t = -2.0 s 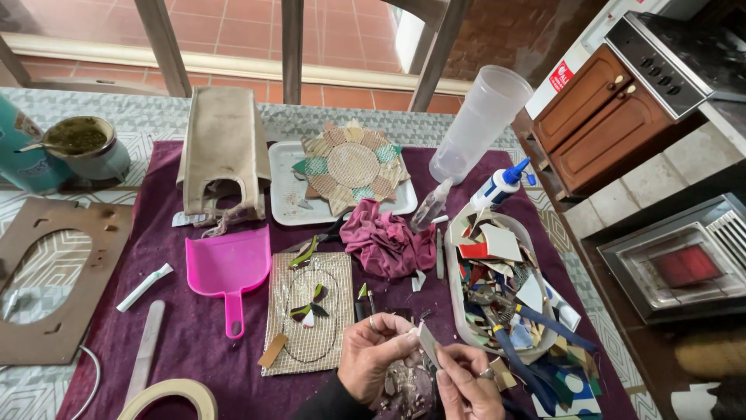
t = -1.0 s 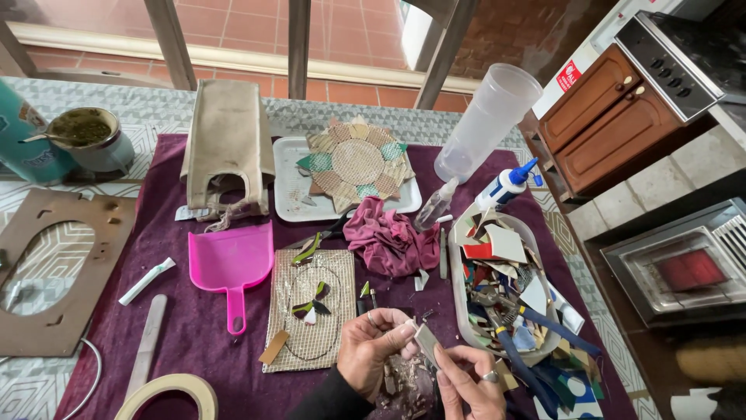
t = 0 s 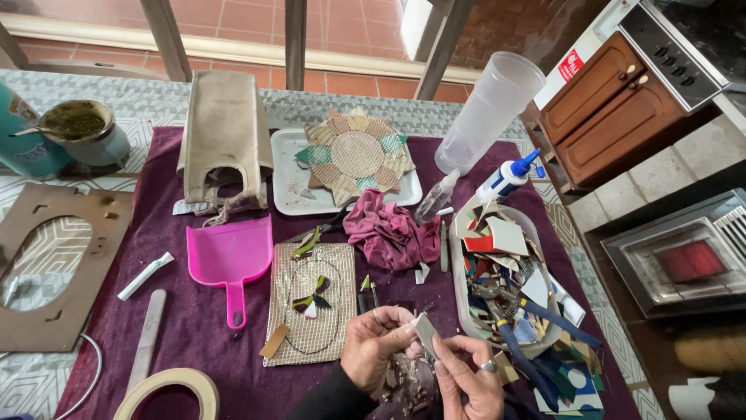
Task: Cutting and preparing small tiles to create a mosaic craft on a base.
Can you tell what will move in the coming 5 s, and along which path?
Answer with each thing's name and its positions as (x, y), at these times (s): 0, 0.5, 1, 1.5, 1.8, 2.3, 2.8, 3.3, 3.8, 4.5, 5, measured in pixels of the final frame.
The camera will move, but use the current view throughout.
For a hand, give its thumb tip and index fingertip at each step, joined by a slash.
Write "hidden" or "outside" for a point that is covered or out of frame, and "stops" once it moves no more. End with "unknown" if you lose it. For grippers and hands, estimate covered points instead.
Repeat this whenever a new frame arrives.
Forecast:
gray rectangular sanding stone: (429, 337) (428, 336) (428, 333) (429, 335) (425, 332) (448, 344) (441, 336) (435, 338) (444, 333) (452, 337) (451, 342)
small white tile piece: (415, 321) hidden hidden hidden (413, 332) (413, 318) (420, 330) (416, 334) (423, 334) (426, 333) (429, 332)
left hand: (412, 326)/(416, 324) (414, 328)/(418, 326) (415, 330)/(419, 326) (418, 330)/(423, 330) (414, 329)/(417, 326) (405, 317)/(410, 301) (415, 335)/(411, 325) (415, 338)/(409, 330) (417, 340)/(411, 333) (415, 329)/(416, 319) (421, 338)/(420, 331)
right hand: (439, 366)/(437, 344) (437, 364)/(436, 341) (436, 362)/(436, 338) (435, 362)/(436, 340) (433, 363)/(433, 340) (457, 368)/(458, 346) (450, 359)/(450, 336) (450, 355)/(447, 335) (452, 356)/(448, 336) (463, 358)/(464, 337) (462, 364)/(461, 342)

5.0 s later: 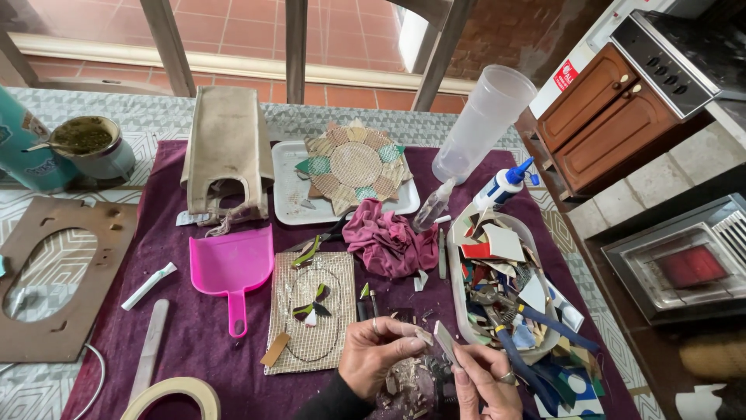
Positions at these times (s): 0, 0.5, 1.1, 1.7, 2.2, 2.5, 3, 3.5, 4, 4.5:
gray rectangular sanding stone: (448, 345) (431, 345) (433, 352) (432, 357) (430, 353) (431, 356) (425, 349) (425, 345) (428, 340) (466, 357)
small white tile piece: (425, 336) (421, 335) (417, 334) (416, 336) (415, 334) (416, 336) hidden hidden hidden (411, 328)
left hand: (417, 342)/(417, 334) (417, 345)/(416, 337) (415, 344)/(418, 337) (416, 344)/(417, 337) (416, 345)/(416, 339) (414, 346)/(416, 340) (411, 344)/(412, 337) (410, 341)/(410, 335) (415, 345)/(415, 339) (404, 331)/(405, 313)
right hand: (458, 367)/(458, 345) (441, 369)/(439, 349) (443, 373)/(440, 353) (439, 374)/(438, 354) (440, 377)/(438, 356) (436, 375)/(434, 353) (435, 373)/(433, 352) (433, 372)/(432, 351) (437, 372)/(434, 353) (466, 380)/(467, 358)

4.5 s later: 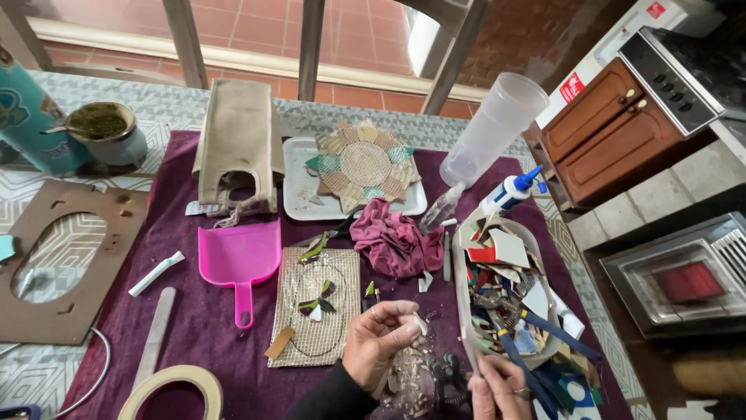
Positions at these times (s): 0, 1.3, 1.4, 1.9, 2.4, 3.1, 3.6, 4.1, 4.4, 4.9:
gray rectangular sanding stone: (472, 356) (449, 342) (439, 342) (454, 346) (429, 344) (443, 347) (438, 349) (482, 341) (468, 344) (471, 347)
small white tile piece: (420, 324) (422, 329) (421, 336) hidden hidden hidden hidden (426, 328) (426, 324) (434, 338)
left hand: (413, 327)/(415, 310) (420, 334)/(418, 323) (422, 339)/(408, 310) (428, 343)/(407, 298) (429, 354)/(409, 294) (426, 352)/(406, 289) (427, 355)/(405, 292) (420, 331)/(419, 323) (421, 332)/(423, 307) (430, 344)/(420, 314)
right hand: (472, 379)/(473, 357) (458, 363)/(455, 343) (452, 360)/(448, 340) (470, 365)/(465, 345) (447, 364)/(442, 346) (448, 361)/(444, 345) (447, 362)/(442, 345) (491, 359)/(491, 340) (482, 364)/(480, 345) (482, 363)/(477, 344)

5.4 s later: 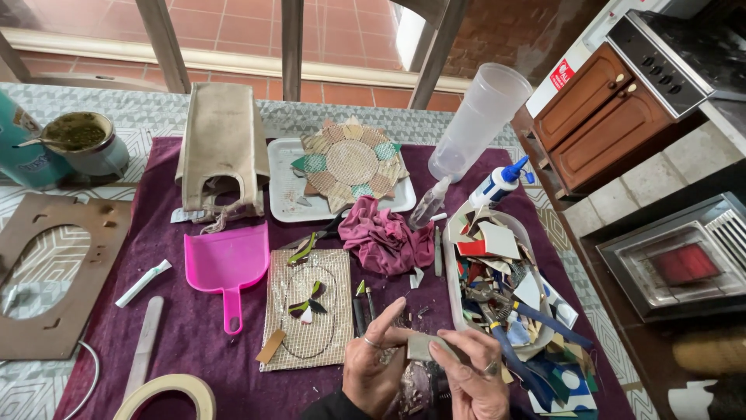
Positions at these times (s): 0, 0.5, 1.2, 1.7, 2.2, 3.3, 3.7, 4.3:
gray rectangular sanding stone: (430, 349) (432, 348) (437, 348) (462, 341) (449, 343) (429, 345) (455, 332) (434, 337)
small white tile piece: hidden hidden hidden (423, 338) (420, 335) (409, 333) stops
left hand: (409, 349)/(401, 299) (411, 350)/(404, 297) (407, 350)/(403, 302) (418, 346)/(419, 333) (419, 344)/(415, 333) (415, 350)/(392, 310) (408, 339)/(378, 297) (409, 338)/(381, 297)
right hand: (441, 360)/(435, 345) (438, 360)/(431, 346) (434, 361)/(427, 347) (474, 359)/(475, 337) (460, 360)/(459, 340) (441, 359)/(437, 341) (462, 352)/(461, 330) (444, 351)/(441, 333)

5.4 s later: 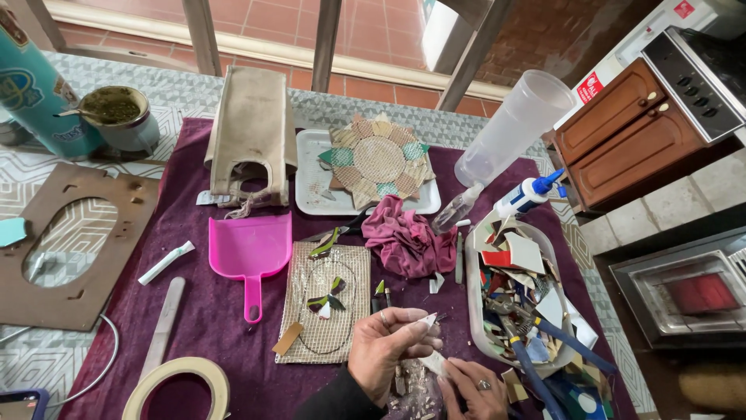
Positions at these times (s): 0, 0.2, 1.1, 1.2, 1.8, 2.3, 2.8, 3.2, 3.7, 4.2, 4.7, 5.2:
small white tile piece: (429, 320) (429, 322) (384, 327) (380, 325) (384, 315) (339, 297) (333, 280) (335, 280) (341, 283) (342, 285) (344, 287) (338, 280)
left hand: (420, 323)/(424, 316) (423, 325)/(422, 323) (377, 329)/(378, 330) (370, 329)/(375, 329) (375, 329)/(380, 326) (315, 350)/(316, 335) (321, 341)/(317, 331) (326, 341)/(323, 338) (327, 343)/(327, 340) (328, 340)/(328, 341) stops
right hand: (443, 380)/(448, 363) (445, 383)/(450, 363) (384, 338)/(399, 308) (380, 338)/(403, 307) (389, 326)/(422, 285) (345, 304)/(360, 265) (343, 290)/(360, 250) (346, 291)/(367, 249) (350, 292)/(371, 253) (352, 295)/(375, 256) (357, 299)/(381, 257) (344, 294)/(366, 251)

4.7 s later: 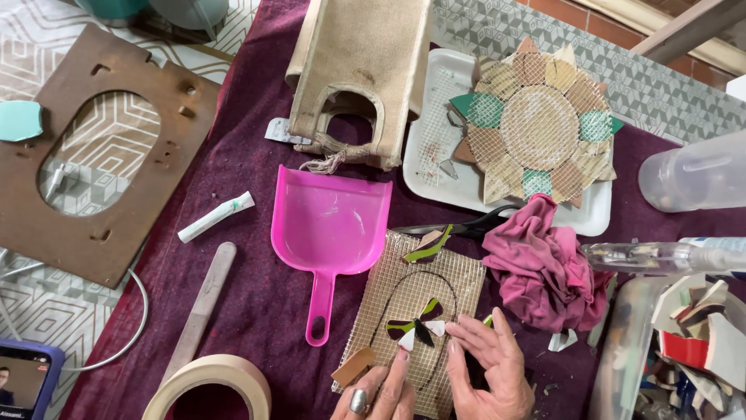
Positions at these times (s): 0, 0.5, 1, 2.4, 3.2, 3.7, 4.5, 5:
small white tile piece: (436, 328) (436, 329) (436, 337) outside outside outside outside outside
left hand: (400, 380)/(399, 384) (394, 379)/(394, 386) (403, 390)/(398, 390) outside outside outside outside outside
right hand: (449, 348)/(502, 311) (438, 346)/(490, 307) (438, 347)/(492, 310) outside outside outside outside outside

